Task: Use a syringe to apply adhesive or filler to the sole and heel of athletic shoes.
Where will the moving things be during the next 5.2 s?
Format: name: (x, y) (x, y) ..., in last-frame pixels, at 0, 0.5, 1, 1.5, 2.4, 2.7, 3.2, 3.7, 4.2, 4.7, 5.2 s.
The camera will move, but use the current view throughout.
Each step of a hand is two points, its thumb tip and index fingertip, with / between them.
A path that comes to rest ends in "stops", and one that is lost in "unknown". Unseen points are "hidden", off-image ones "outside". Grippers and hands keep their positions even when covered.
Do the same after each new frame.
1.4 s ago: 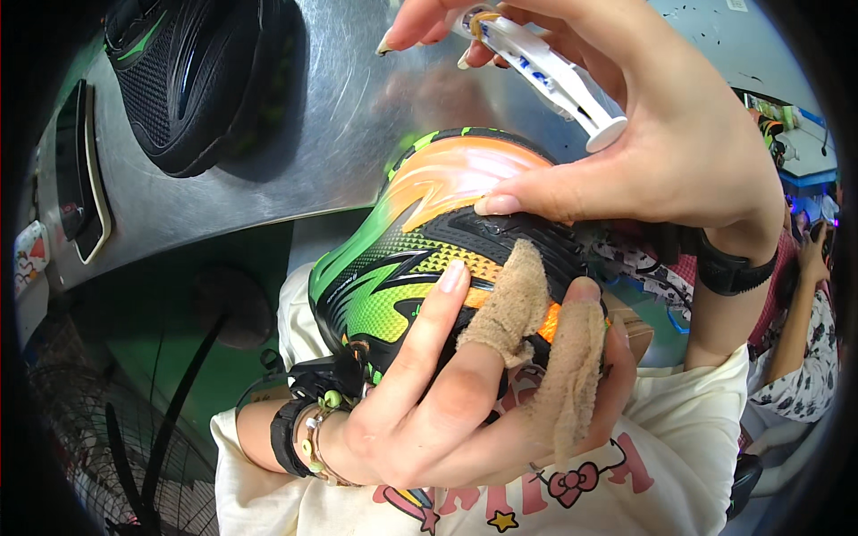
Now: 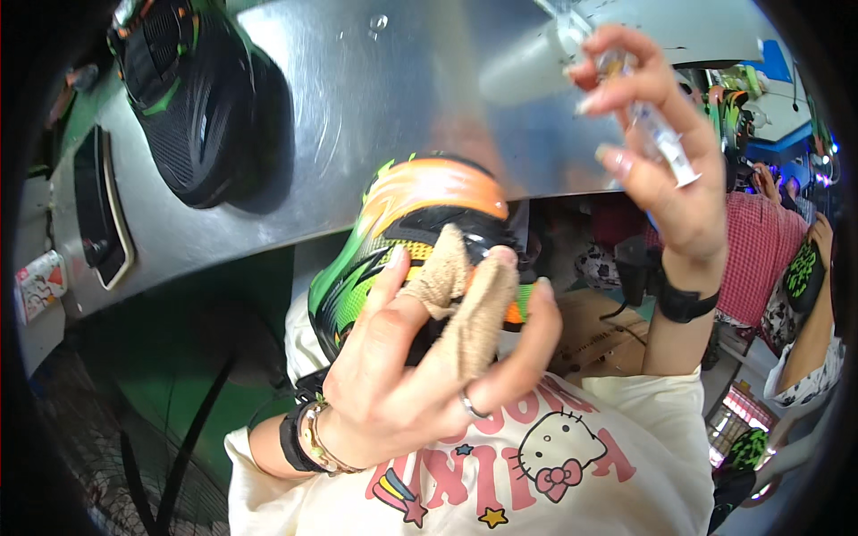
clear plastic syringe: (630, 96) (686, 164) (665, 221) (628, 206) (618, 204) (610, 203) (614, 222) (653, 234) (731, 234) (743, 227) (650, 332)
black, green and orange sneaker: (409, 255) (534, 370) (408, 27) (402, 35) (402, 35) (402, 35) (424, 23) (343, 47) hidden outside outside
black, green and orange sneaker: (188, 100) (188, 100) (188, 100) (195, 90) (161, 63) (157, 57) (298, 22) (252, 13) hidden outside outside
left hand: (473, 304)/(541, 292) (528, 504)/(597, 516) (407, 91)/(535, 113) (155, 62)/outside (77, 116)/(84, 97) unknown
right hand: (614, 164)/(586, 114) (667, 238)/(649, 234) (639, 259)/(626, 254) (617, 247)/(593, 247) (596, 246)/(588, 248) (580, 248)/(574, 248) (600, 265)/(576, 266) (641, 302)/(605, 278) (734, 307)/(690, 256) (757, 265)/(727, 233) (638, 366)/(603, 342)

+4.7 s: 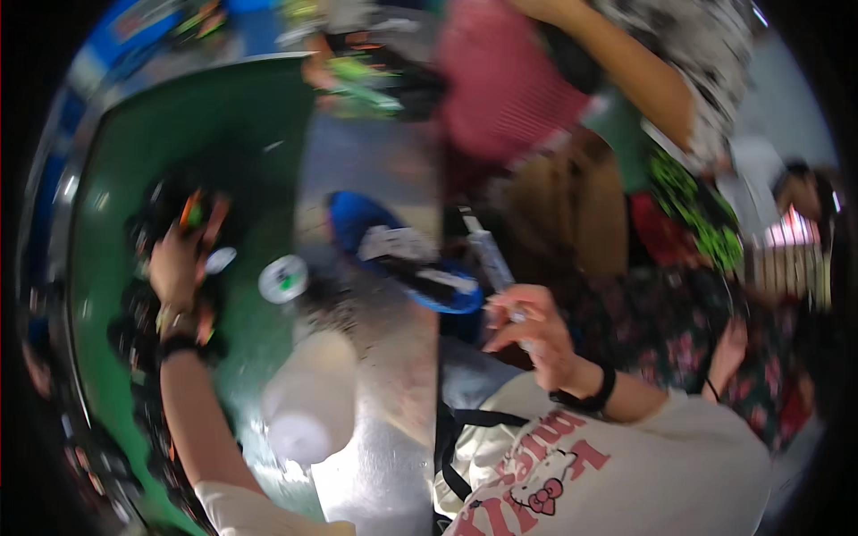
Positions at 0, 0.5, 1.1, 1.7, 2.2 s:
clear plastic syringe: (497, 272) (541, 368) (545, 435) (498, 491) (480, 511)
black, green and orange sneaker: (158, 239) (165, 266) stops
left hand: (197, 246)/(196, 229) (140, 354)/(124, 326) (501, 511)/(500, 502) (497, 531)/(493, 533) (490, 524)/(478, 529)
right hand: (533, 346)/(495, 348) (549, 406)/(527, 410) (537, 490)/(539, 482) (505, 535)/(506, 514) outside/(497, 525)

